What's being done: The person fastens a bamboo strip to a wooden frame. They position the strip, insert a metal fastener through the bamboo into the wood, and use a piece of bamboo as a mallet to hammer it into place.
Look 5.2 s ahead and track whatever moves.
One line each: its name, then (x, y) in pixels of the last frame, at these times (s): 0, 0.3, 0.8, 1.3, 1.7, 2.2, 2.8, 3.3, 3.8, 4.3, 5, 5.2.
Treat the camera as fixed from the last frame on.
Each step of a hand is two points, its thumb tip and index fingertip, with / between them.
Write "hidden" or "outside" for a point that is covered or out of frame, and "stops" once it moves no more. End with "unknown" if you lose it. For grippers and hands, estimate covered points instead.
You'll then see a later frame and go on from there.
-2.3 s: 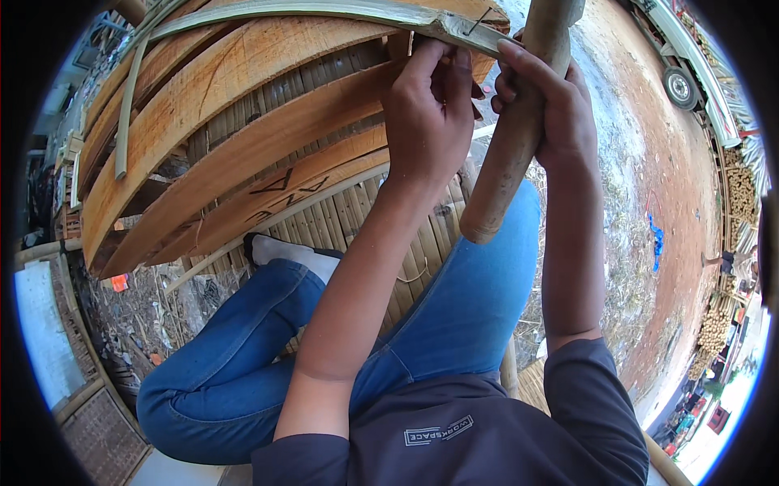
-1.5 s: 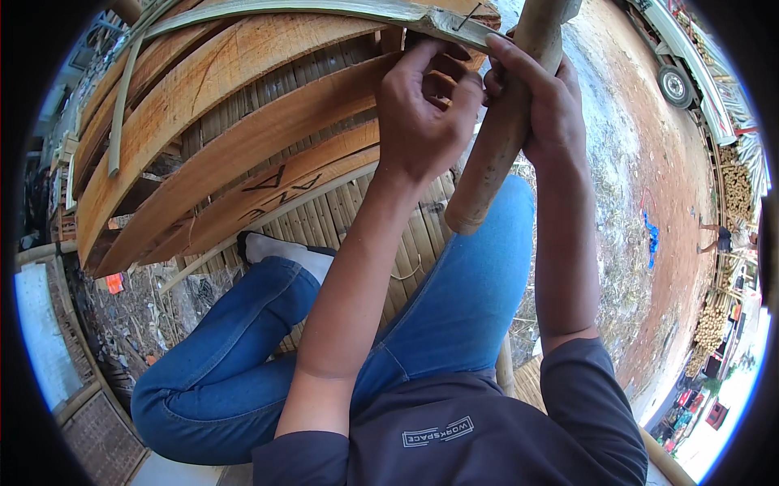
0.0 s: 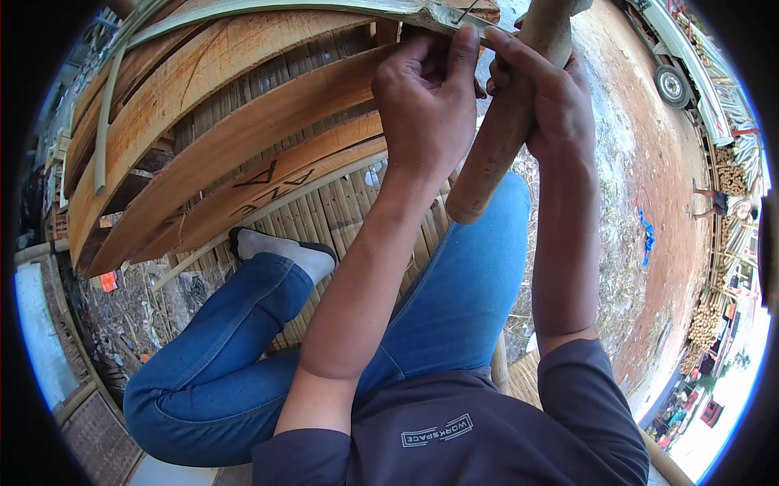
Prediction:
thick bamboo tube mallet: (511, 107) (516, 101) (536, 68) (521, 49) (558, 68) (574, 63) (565, 65) (550, 68) (532, 78) (506, 79) (503, 84) (503, 85)
long split bamboo strip with node: (329, 4) (328, 2) outside outside outside outside outside outside (310, 4) (318, 5) (401, 15) (426, 25)
metal nail: hidden hidden hidden hidden hidden (209, 299) (206, 305) (216, 284) (244, 231) (393, 60) hidden hidden
left hand: (474, 28)/(478, 63) (475, 31)/(477, 56) (469, 263)/(436, 229) (124, 433)/(126, 416) (220, 314)/(213, 312) (212, 295)/(210, 298) (208, 303)/(206, 303) (208, 302)/(202, 302) (118, 319)/(112, 312) (347, 53)/(359, 40) (400, 16)/(414, 6) (413, 17)/(423, 10)
right hand: (493, 36)/(507, 39) (496, 34)/(512, 32) (501, 35)/(513, 32) (490, 28)/(504, 31) (541, 38)/(539, 35) (561, 39)/(553, 33) (547, 37)/(545, 32) (529, 43)/(530, 40) (497, 41)/(513, 36) (477, 35)/(496, 35) (477, 39)/(490, 23) (479, 39)/(491, 23)

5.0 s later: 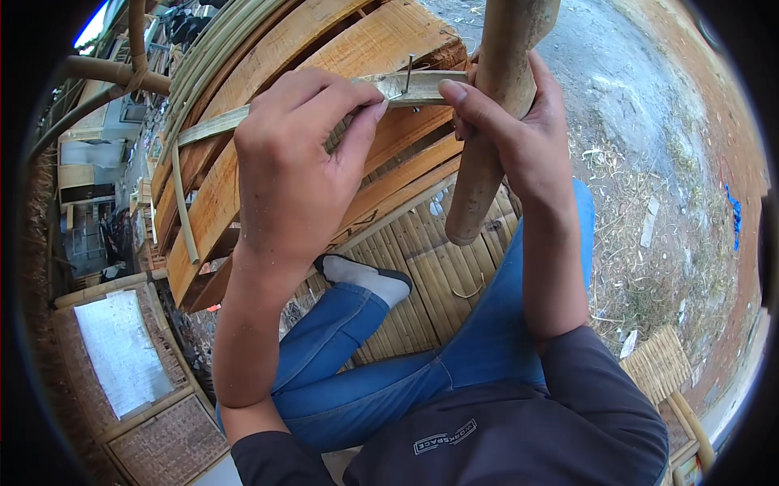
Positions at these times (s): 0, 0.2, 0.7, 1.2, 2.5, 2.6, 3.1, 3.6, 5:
long split bamboo strip with node: (371, 87) (398, 87) (384, 86) (343, 95) (328, 97) (328, 97) (331, 97) stops
left hand: (359, 103)/(364, 90) (369, 100)/(373, 91) (356, 94)/(356, 81) (376, 85)/(377, 73) (383, 80)/(371, 61) (382, 83)/(369, 65) (389, 82)/(379, 71) (392, 85)/(384, 73) (397, 84)/(386, 76)
right hand: (442, 90)/(469, 48) (444, 89)/(471, 48) (444, 90)/(468, 48) (444, 90)/(467, 72) stops

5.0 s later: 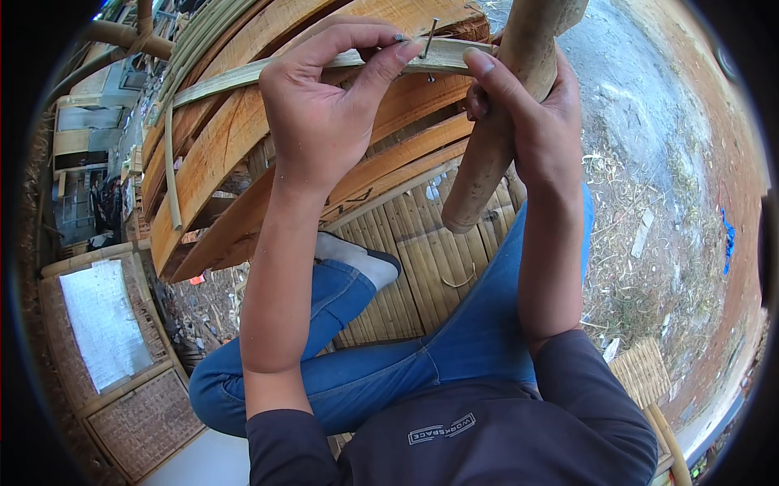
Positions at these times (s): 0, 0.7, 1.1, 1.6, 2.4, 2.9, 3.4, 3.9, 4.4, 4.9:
thick bamboo tube mallet: (508, 107) (506, 108) (507, 108) (511, 107) (606, 93) (631, 112) (624, 111) (626, 112) (665, 95) (669, 104)
long split bamboo strip with node: (344, 58) (342, 59) (344, 59) (348, 57) (266, 80) stops
metal nail: (400, 38) (398, 39) (403, 38) (408, 36) (427, 32) hidden hidden hidden (430, 25) (429, 23)
left hand: (413, 50)/(402, 40) (394, 52)/(392, 40) (400, 52)/(395, 39) (408, 48)/(404, 37) (428, 37)/(430, 31) (433, 37)/(428, 38) stops
right hand: (468, 58)/(488, 50) (468, 55)/(487, 50) (470, 58)/(492, 53) (482, 54)/(495, 49) (626, 217)/(658, 124) (669, 221)/(704, 148) (649, 213)/(674, 125) (647, 209)/(680, 137) (656, 201)/(696, 131) (672, 211)/(711, 140)

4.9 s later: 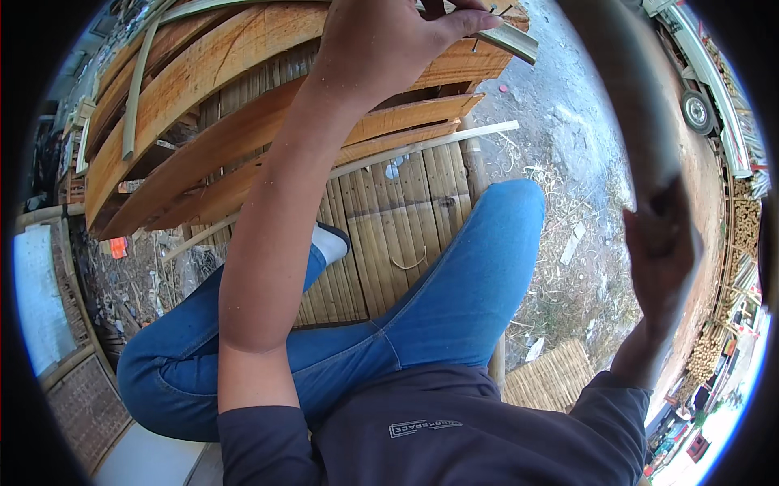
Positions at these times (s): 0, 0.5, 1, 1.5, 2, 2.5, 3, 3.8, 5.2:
thick bamboo tube mallet: (649, 128) (637, 120) (649, 95) (717, 136) (715, 137) (649, 117) (641, 122) (613, 117) (559, 186)
long split bamboo strip with node: (514, 39) (512, 12) (422, 1) (448, 3) (452, 3) (431, 6) (443, 8) (448, 6) outside
left hand: (490, 21)/(477, 19) outside outside outside outside outside outside outside outside
right hand: (638, 206)/(678, 157) (625, 201)/(664, 148) (636, 184)/(681, 129) (660, 181)/(697, 135) (662, 185)/(701, 145) (627, 181)/(650, 123) (621, 169)/(658, 120) (609, 178)/(657, 121) (563, 171)/(543, 147)

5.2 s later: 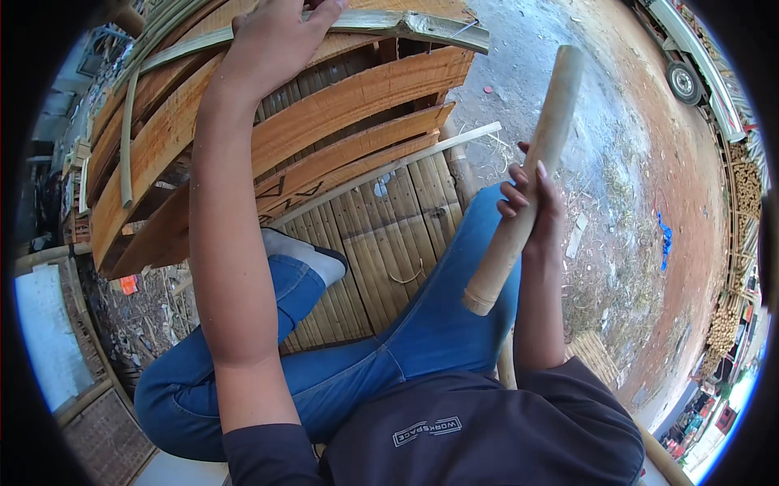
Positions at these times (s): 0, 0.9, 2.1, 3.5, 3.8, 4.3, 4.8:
thick bamboo tube mallet: (532, 185) (403, 235) (377, 235) stops
right hand: (542, 167)/(521, 145) (387, 239)/(407, 236) (469, 37)/(468, 38) (249, 270)/(246, 258) (247, 270)/(242, 257) (259, 270)/(249, 252) (421, 74)/(429, 57)

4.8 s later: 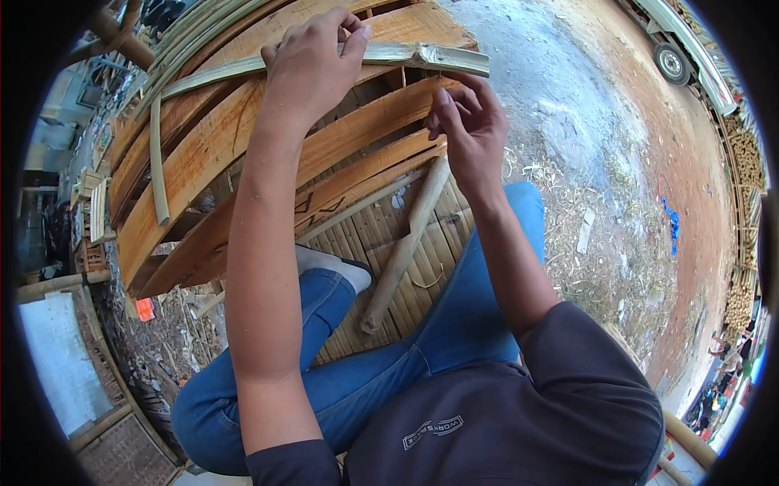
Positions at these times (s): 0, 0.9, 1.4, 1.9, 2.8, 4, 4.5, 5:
long split bamboo strip with node: (375, 52) (398, 74) (415, 82) (455, 121) (456, 139) (317, 90) (316, 91) (310, 90)
left hand: (367, 31)/(351, 30) (437, 98)/(418, 53) (471, 96)/(428, 70) (454, 87)/(435, 96) (450, 105)/(433, 111) (452, 88)/(430, 100) (435, 80)/(435, 43) (421, 93)/(443, 80)
right hand: (436, 93)/(441, 78) (440, 102)/(435, 101) (465, 111)/(458, 140) (460, 96)/(469, 131) (441, 91)/(458, 153) (442, 98)/(452, 160) (441, 115)/(426, 152) (438, 121)/(416, 145)

